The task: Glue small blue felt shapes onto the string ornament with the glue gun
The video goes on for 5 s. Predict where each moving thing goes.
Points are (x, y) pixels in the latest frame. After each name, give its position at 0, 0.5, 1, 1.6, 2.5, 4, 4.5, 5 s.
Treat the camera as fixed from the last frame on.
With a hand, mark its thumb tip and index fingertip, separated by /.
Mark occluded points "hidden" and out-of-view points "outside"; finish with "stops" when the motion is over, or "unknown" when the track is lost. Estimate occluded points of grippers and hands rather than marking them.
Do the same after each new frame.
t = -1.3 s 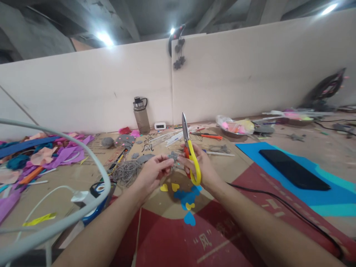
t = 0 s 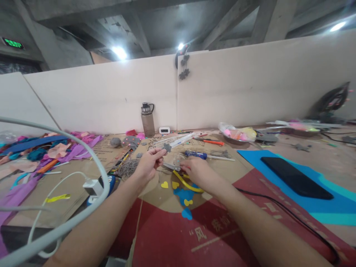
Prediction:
gray and turquoise star: (167, 148) (174, 155) (175, 157) (177, 159) (177, 159) (169, 155) (173, 156) (177, 159)
left hand: (167, 151)/(165, 152) (173, 158)/(170, 158) (176, 160)/(172, 159) (177, 160)/(175, 162) (177, 160)/(174, 163) (168, 155)/(166, 155) (173, 158)/(171, 161) (176, 160)/(175, 163)
right hand: (186, 167)/(182, 170) (178, 156)/(177, 155) (179, 156)/(179, 156) (180, 161)/(180, 160) (179, 159)/(181, 162) (180, 159)/(180, 172) (178, 158)/(179, 157) (177, 160)/(181, 164)

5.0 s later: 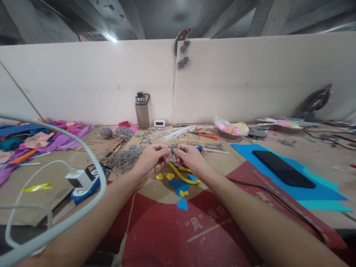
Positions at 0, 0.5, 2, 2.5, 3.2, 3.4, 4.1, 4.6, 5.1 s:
scissors with yellow and red handles: (181, 174) (181, 174) (181, 174) (181, 174) (181, 174) (181, 174) (179, 170) (182, 155) (177, 195)
gray and turquoise star: (173, 149) (173, 148) (170, 149) (170, 149) (173, 146) (172, 146) (158, 142) (145, 134) (132, 126)
left hand: (172, 150)/(170, 154) (170, 145)/(168, 150) (171, 146)/(169, 149) (170, 147)/(169, 149) (169, 142)/(171, 149) (172, 146)/(170, 149) (161, 141)/(156, 143) (147, 132)/(142, 134) (133, 124)/(129, 126)
right hand: (173, 150)/(177, 155) (173, 149)/(178, 154) (178, 148)/(171, 147) (178, 149)/(171, 148) (182, 147)/(176, 147) (181, 146)/(174, 143) (183, 166)/(181, 163) (181, 159)/(180, 150) (185, 196)/(173, 183)

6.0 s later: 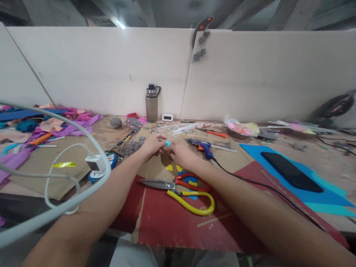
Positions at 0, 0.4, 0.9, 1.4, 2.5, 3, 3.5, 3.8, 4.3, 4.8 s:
gray string: (131, 149) (134, 148) (163, 132) (182, 145) (169, 137) (151, 146) (148, 149) (190, 156) (150, 147) (170, 154)
left hand: (168, 144)/(167, 140) (176, 137)/(177, 140) (160, 118)/(159, 126) (182, 134)/(179, 141) (162, 110)/(163, 118) (144, 112)/(145, 116) (154, 124)/(151, 121) (189, 133)/(190, 140) (153, 116)/(153, 122) (185, 132)/(187, 135)
right hand: (172, 153)/(170, 155) (191, 126)/(194, 129) (215, 124)/(217, 122) (184, 138)/(175, 128) (198, 138)/(189, 116) (196, 132)/(195, 136) (198, 133)/(193, 138) (187, 139)/(185, 144) (197, 132)/(192, 136) (187, 141)/(185, 146)

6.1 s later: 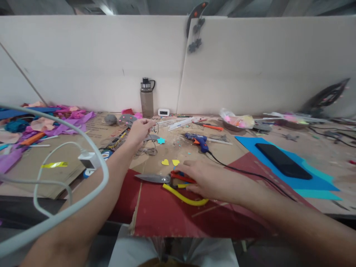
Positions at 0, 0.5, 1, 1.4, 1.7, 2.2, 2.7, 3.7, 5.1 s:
scissors with yellow and red handles: (175, 184) (200, 158) (207, 160) (207, 159) (214, 156) stops
yellow felt heart: (176, 162) (176, 162) (176, 162) (176, 162) (175, 162) (169, 161) (163, 164) stops
yellow felt heart: (189, 177) (189, 177) (189, 177) (189, 177) (189, 177) (189, 177) (189, 177) (193, 180) (162, 167)
left hand: (157, 121)/(155, 126) (149, 115)/(147, 121) (157, 122)/(156, 128) (157, 122)/(156, 128) (158, 124)/(157, 128) (159, 125)/(158, 129) (160, 125)/(158, 129) (161, 127)/(159, 131) (162, 128)/(160, 132)
right hand: (190, 187)/(177, 174) (206, 165)/(202, 155) (220, 168)/(212, 160) (212, 156)/(208, 156) (178, 161)/(177, 160) (170, 163)/(170, 163) (166, 163)/(164, 163) (196, 180)/(196, 180) (170, 157)/(168, 158)

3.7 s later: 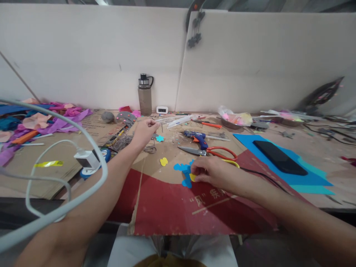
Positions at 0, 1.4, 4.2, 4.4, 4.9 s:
yellow felt heart: (192, 177) (160, 165) stops
left hand: (160, 124)/(158, 129) (161, 125)/(159, 130) (140, 110)/(140, 114) (145, 113)/(144, 117) (147, 117)/(146, 120)
right hand: (195, 177)/(195, 177) (169, 155)/(168, 156) (201, 167)/(199, 173) (202, 169)/(199, 175) (215, 166)/(208, 164)

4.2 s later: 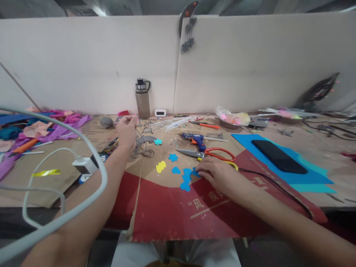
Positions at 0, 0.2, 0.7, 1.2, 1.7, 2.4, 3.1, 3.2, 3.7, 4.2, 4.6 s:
gray string: (142, 149) (144, 149) (145, 150) (146, 150) (127, 147) (126, 146) (125, 146) stops
blue felt star: (195, 172) (196, 173) (197, 174) (197, 176) (196, 177) (199, 174) (200, 166) (199, 167) (197, 171) (197, 170) (189, 171)
left hand: (137, 116)/(137, 119) (142, 118)/(141, 122) (144, 121)/(143, 125) (146, 123)/(146, 126) (171, 142)/(171, 144) (163, 135)/(162, 137) (158, 131)/(157, 134) (158, 131)/(157, 134) (153, 128)/(152, 131) stops
right hand: (199, 170)/(197, 176) (200, 172)/(197, 177) (213, 169)/(206, 167) (202, 176)/(194, 174) (200, 177)/(195, 173) (202, 177)/(202, 171) (201, 162)/(202, 167) (200, 162)/(201, 168) (198, 168)/(198, 173) (199, 169)/(194, 170) (197, 172)/(182, 167)

